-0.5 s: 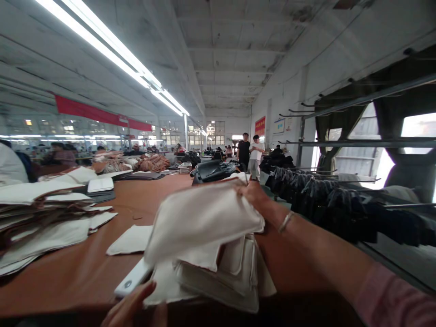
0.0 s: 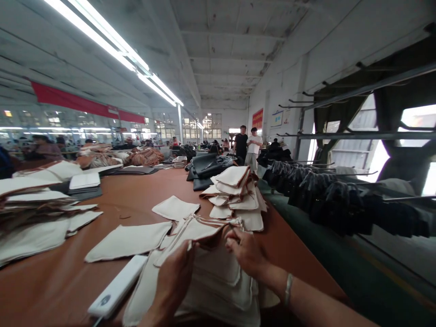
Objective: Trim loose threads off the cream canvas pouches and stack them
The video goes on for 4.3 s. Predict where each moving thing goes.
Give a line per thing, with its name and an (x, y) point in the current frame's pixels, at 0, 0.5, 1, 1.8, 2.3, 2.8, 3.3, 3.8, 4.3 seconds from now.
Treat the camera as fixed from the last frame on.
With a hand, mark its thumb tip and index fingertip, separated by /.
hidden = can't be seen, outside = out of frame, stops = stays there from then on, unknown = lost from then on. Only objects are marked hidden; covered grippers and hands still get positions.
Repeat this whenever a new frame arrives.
cream canvas pouch: (193, 235) (195, 314) hidden hidden hidden hidden hidden hidden hidden
black thread snips: hidden (243, 244) outside outside outside outside outside outside outside
right hand: (229, 238)/(226, 241) (231, 243)/(225, 243) outside outside outside outside outside outside outside

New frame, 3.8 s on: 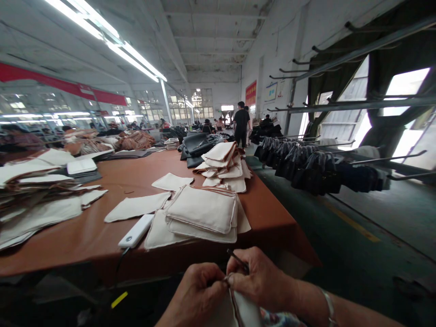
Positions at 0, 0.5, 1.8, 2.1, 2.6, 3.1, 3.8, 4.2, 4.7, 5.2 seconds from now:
cream canvas pouch: (233, 308) (233, 307) (234, 315) (241, 306) (239, 305) (251, 296) (222, 314) (215, 302) (220, 311) (230, 311)
black thread snips: (238, 261) (239, 252) (255, 304) (247, 249) (256, 254) (271, 229) (236, 252) (237, 255) (236, 263) (235, 260)
left hand: (226, 284)/(225, 296) (234, 278)/(223, 292) (238, 280)/(226, 303) (237, 277)/(224, 296) (223, 261)/(226, 294) unknown
right hand: (231, 282)/(232, 282) (230, 281)/(234, 283) (242, 289)/(236, 289) (237, 271)/(248, 283) (240, 284)/(249, 289) (252, 255)/(258, 263) (225, 292)/(231, 283) (232, 276)/(232, 265) (223, 293)/(232, 289) (226, 290)/(232, 283)

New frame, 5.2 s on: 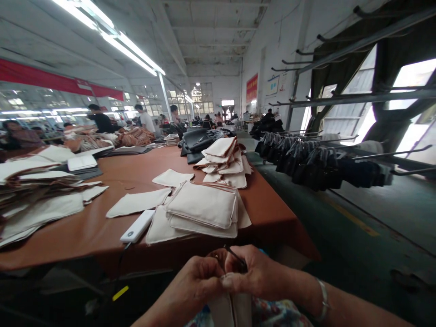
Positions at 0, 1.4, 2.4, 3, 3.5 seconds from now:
cream canvas pouch: (230, 307) (232, 315) (241, 312) (243, 310) (243, 318)
black thread snips: (235, 257) (253, 284) (262, 264) (251, 259) (252, 258)
left hand: (226, 286)/(221, 294) (222, 305)/(227, 309) (241, 288)/(224, 309) (245, 292)/(228, 299) (232, 289)/(229, 299)
right hand: (226, 287)/(232, 280) (243, 293)/(239, 299) (251, 275)/(254, 287) (240, 284)/(247, 296) (236, 291)/(239, 299)

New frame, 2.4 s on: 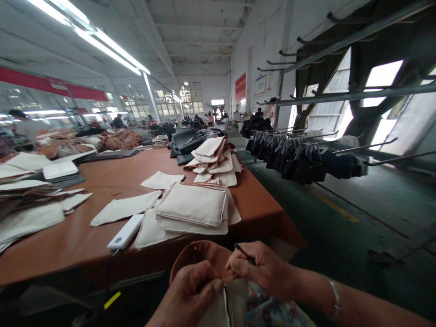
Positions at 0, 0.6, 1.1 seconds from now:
black thread snips: (245, 254) (235, 251) (237, 250)
left hand: (225, 279)/(210, 300) (229, 281)/(214, 290) (216, 280)/(215, 290)
right hand: (234, 265)/(237, 277) (223, 274)/(231, 285) (220, 282)/(225, 290)

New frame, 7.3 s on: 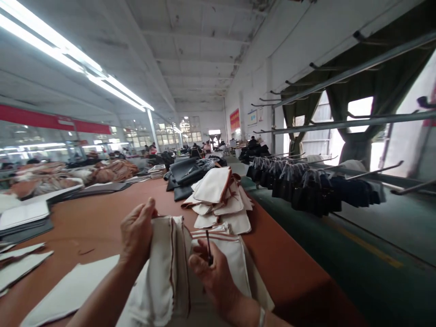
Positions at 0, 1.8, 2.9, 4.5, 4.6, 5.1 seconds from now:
black thread snips: (208, 248) hidden outside hidden hidden hidden

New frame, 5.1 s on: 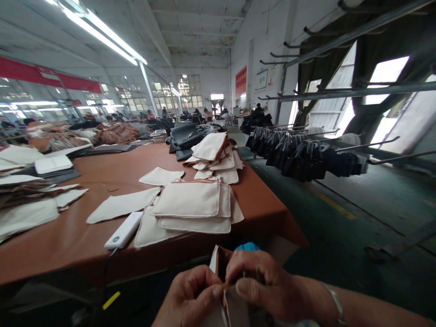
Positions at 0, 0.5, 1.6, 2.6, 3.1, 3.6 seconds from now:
cream canvas pouch: (228, 306) (232, 302) (228, 302) (205, 309) (215, 288) (220, 287)
black thread snips: (251, 275) (239, 269) (225, 251) (224, 257) (227, 239) (227, 243)
right hand: (238, 290)/(232, 291) (227, 283)/(243, 287) (218, 288)/(222, 279) (208, 289)/(214, 289) (216, 264)/(220, 266) (219, 267)/(222, 265)

